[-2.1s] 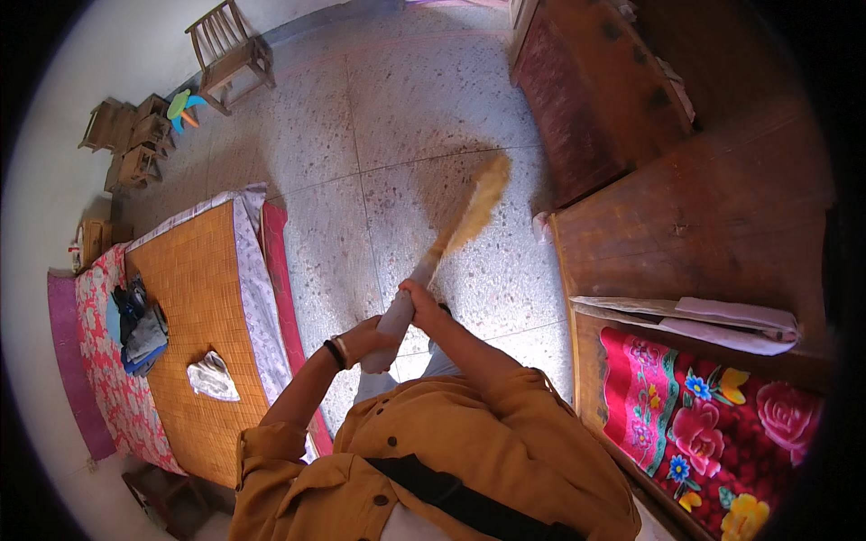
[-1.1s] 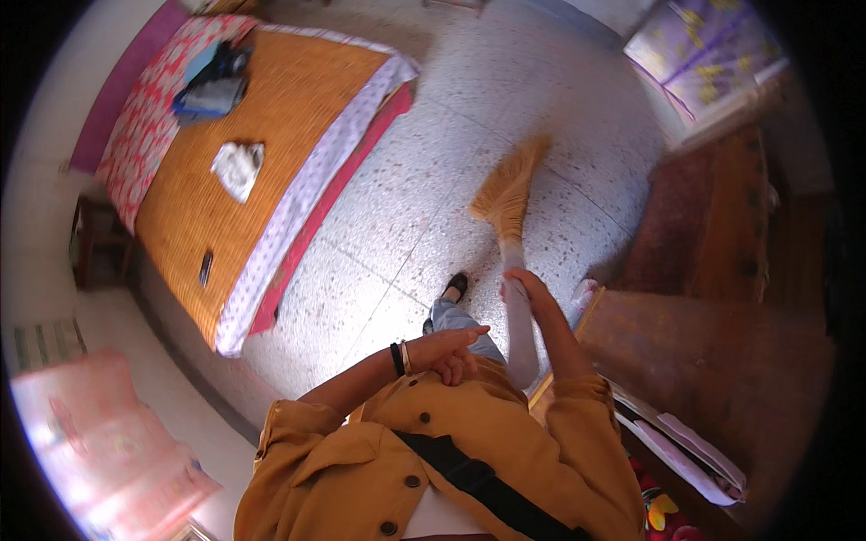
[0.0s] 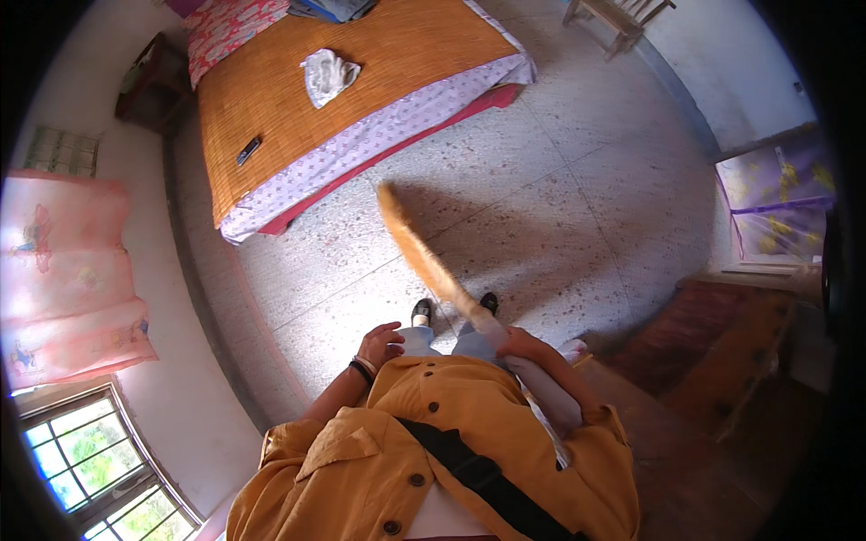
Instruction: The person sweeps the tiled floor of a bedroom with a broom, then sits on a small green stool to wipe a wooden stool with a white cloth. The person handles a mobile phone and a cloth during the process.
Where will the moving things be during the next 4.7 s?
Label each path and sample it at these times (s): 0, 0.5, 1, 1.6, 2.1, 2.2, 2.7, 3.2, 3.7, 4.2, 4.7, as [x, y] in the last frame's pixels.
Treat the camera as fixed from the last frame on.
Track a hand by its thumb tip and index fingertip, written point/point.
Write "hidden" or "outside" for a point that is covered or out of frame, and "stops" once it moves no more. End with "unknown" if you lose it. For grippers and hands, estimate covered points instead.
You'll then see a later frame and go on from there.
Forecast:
straw broom: [453, 291] [584, 257] [516, 247] [611, 232] [562, 167] [573, 174] [602, 142] [604, 133] [674, 162] [640, 255] [636, 184]
left hand: [398, 343]/[401, 334] [435, 315]/[438, 305] [446, 310]/[447, 301] [459, 287]/[461, 282] [490, 181]/[493, 177] [482, 166]/[487, 160] [482, 162]/[485, 161] [533, 117]/[540, 111] [560, 102]/[558, 105] [590, 90]/[590, 97] [638, 63]/[631, 77]
right hand: [496, 355]/[492, 336] [567, 296]/[570, 291] [525, 293]/[523, 288] [597, 261]/[595, 260] [563, 211]/[562, 213] [576, 213]/[576, 214] [593, 168]/[598, 175] [614, 165]/[610, 168] [664, 179]/[661, 183] [605, 249]/[607, 262] [624, 161]/[621, 161]

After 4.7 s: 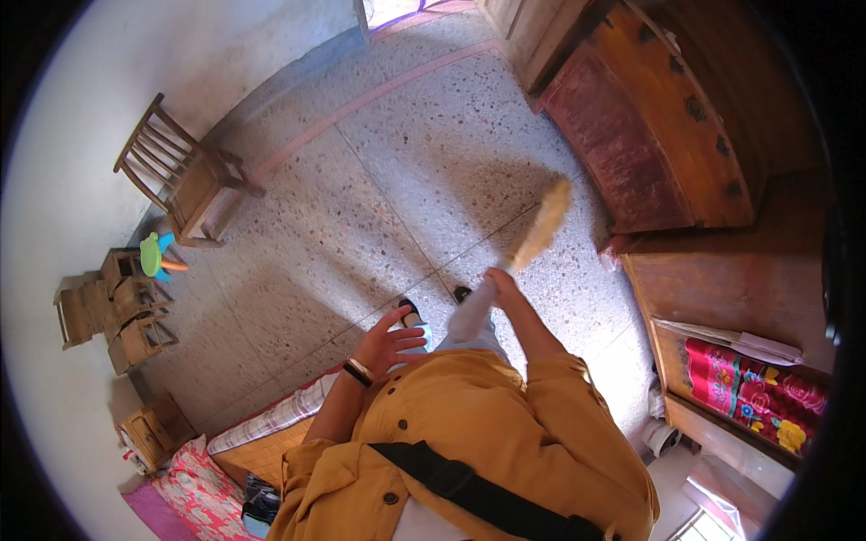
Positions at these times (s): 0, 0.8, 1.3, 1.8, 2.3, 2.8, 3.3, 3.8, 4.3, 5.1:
straw broom: [514, 260] [439, 304] [374, 221] [514, 228] [551, 208] [521, 171] [505, 164] [417, 119] [522, 162] [539, 141]
left hand: [399, 316]/[408, 309] [336, 358]/[355, 339] [355, 352]/[364, 319] [438, 256]/[457, 245] [499, 174]/[499, 181] [468, 187]/[469, 187] [451, 181]/[454, 180] [412, 176]/[417, 161] [374, 196]/[378, 191] [503, 79]/[504, 82]
right hand: [484, 270]/[484, 273] [390, 314]/[388, 315] [360, 254]/[364, 254] [476, 232]/[473, 239] [509, 214]/[503, 216] [478, 199]/[490, 205] [466, 189]/[466, 198] [388, 156]/[389, 158] [532, 221]/[539, 202] [554, 210]/[560, 197]

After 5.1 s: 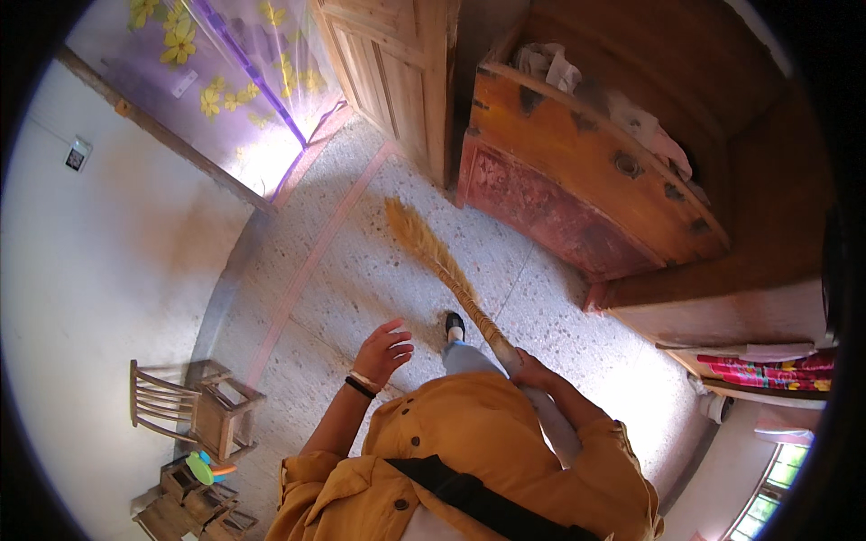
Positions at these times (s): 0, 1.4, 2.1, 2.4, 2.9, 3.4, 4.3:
straw broom: [471, 306] [485, 306] [435, 244] [441, 186] [407, 154] [420, 148] [411, 123]
wooden door: [392, 74] outside [283, 11] hidden hidden hidden hidden
left hand: [393, 334]/[399, 321] outside [270, 28]/[282, 27] unknown
right hand: [508, 382]/[513, 351] [459, 376]/[486, 364] [442, 325]/[458, 303] [435, 211]/[441, 208] [417, 175]/[421, 175] [397, 165]/[402, 169] [413, 154]/[423, 133]

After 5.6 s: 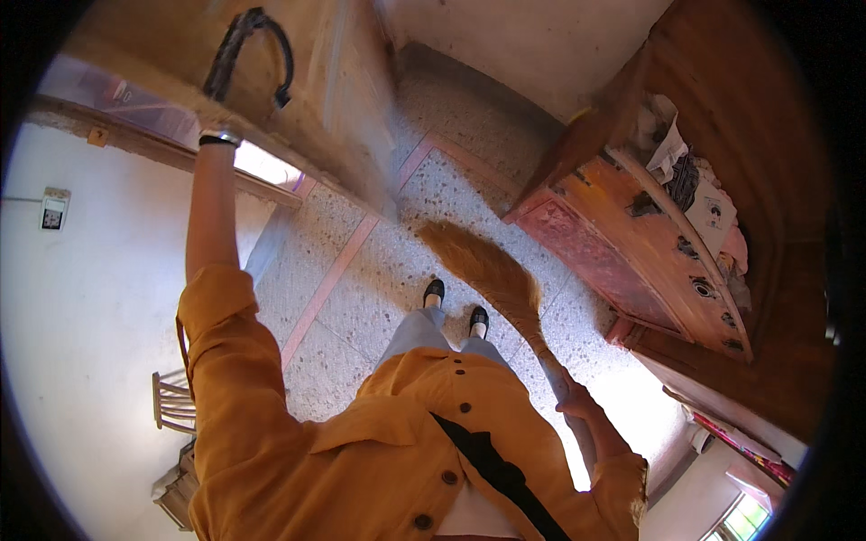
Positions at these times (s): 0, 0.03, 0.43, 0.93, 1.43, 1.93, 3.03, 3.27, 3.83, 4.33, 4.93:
straw broom: [528, 325] [529, 326] [535, 346] [493, 332] [514, 285] [448, 326] [463, 384] [462, 312] [484, 386] [515, 409] [469, 356]
wooden door: hidden hidden [415, 90] [490, 84] stops
right hand: [558, 412]/[567, 369] [557, 413]/[567, 371] [571, 425]/[576, 383] [544, 399]/[545, 365] [554, 335]/[552, 321] [489, 346]/[490, 343] [509, 365]/[501, 360] [511, 301]/[502, 295] [530, 356]/[513, 354] [552, 381]/[534, 379] [513, 348]/[500, 340]

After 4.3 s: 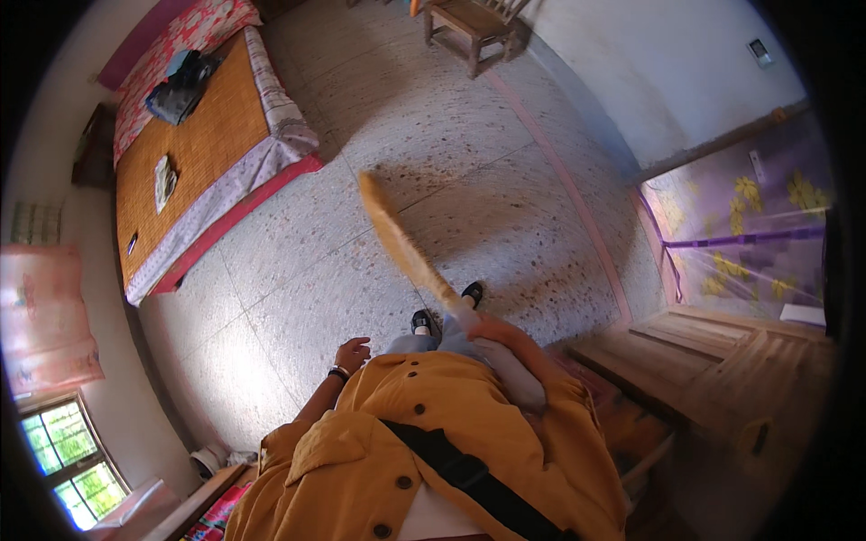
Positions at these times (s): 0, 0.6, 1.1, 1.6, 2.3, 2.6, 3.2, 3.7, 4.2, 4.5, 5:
straw broom: [441, 291] [516, 267] [582, 264] [610, 217] [643, 244] [627, 237] [667, 261] [680, 202] [691, 196] [687, 197] [693, 217]
left hand: [367, 348]/[368, 339] [381, 332]/[382, 323] [459, 287]/[459, 280] [480, 250]/[480, 245] [515, 161]/[518, 162] [532, 178]/[535, 179] [609, 177]/[611, 179] [616, 132]/[616, 136] [614, 121]/[613, 125] [616, 125]/[615, 129] [637, 148]/[635, 151]
right hand: [467, 342]/[464, 322] [512, 312]/[514, 302] [584, 310]/[582, 299] [605, 249]/[602, 249] [632, 268]/[628, 271] [615, 266]/[612, 269] [655, 274]/[648, 277] [668, 182]/[664, 180] [678, 191]/[674, 197] [677, 188]/[671, 191] [686, 221]/[681, 226]

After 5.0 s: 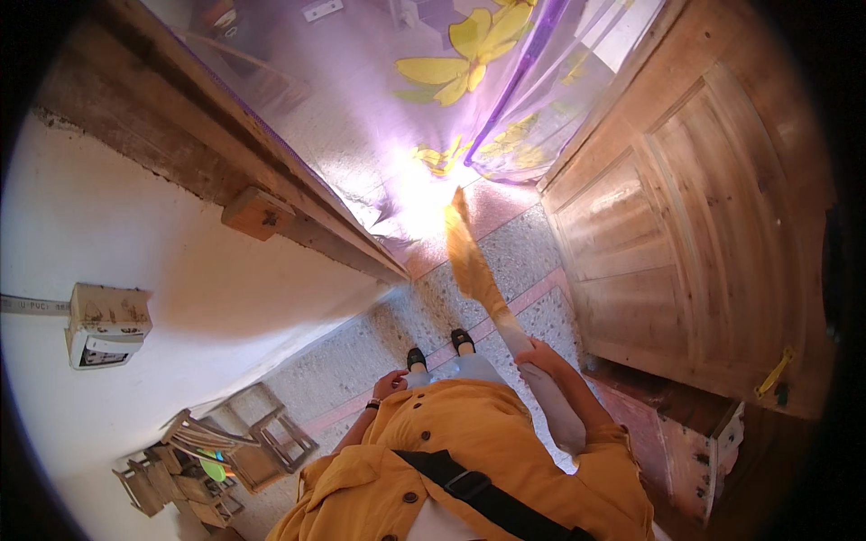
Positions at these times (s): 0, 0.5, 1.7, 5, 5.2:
straw broom: [498, 311] [536, 330] [492, 261] hidden hidden
left hand: [405, 381]/[405, 371] [430, 367]/[430, 358] [419, 358]/[418, 348] unknown
right hand: [516, 357]/[515, 345] [553, 373]/[553, 372] [507, 293]/[508, 279] [493, 162]/[494, 167] [511, 198]/[514, 201]

